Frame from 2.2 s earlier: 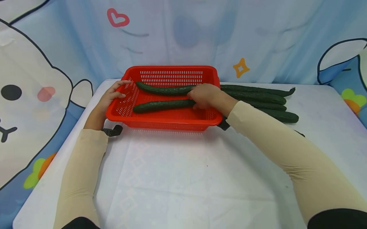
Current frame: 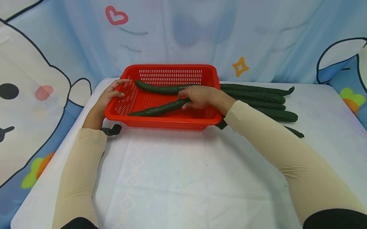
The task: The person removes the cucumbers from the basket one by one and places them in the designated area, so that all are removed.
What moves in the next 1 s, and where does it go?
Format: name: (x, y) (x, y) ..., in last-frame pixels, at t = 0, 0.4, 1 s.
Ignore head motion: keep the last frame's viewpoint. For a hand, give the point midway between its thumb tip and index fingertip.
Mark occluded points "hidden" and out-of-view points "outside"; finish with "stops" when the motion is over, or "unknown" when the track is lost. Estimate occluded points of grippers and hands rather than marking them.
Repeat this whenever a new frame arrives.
dark green cucumber: (163, 109) (162, 107) (159, 100)
right hand: (191, 105) (190, 102) (189, 95)

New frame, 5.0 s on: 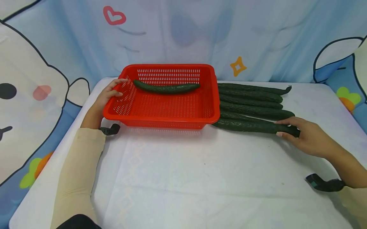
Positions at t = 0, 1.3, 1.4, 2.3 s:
dark green cucumber: (256, 127) (255, 131) (255, 131) (241, 128)
right hand: (284, 129) (283, 135) (283, 136) (256, 127)

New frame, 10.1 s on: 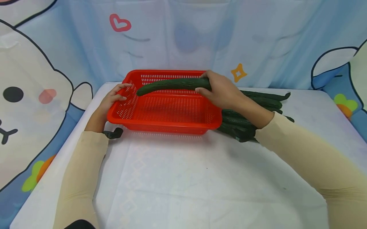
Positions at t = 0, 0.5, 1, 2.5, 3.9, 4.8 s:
curved dark green cucumber: hidden (183, 86) (199, 106) (260, 147) (257, 145) (256, 147)

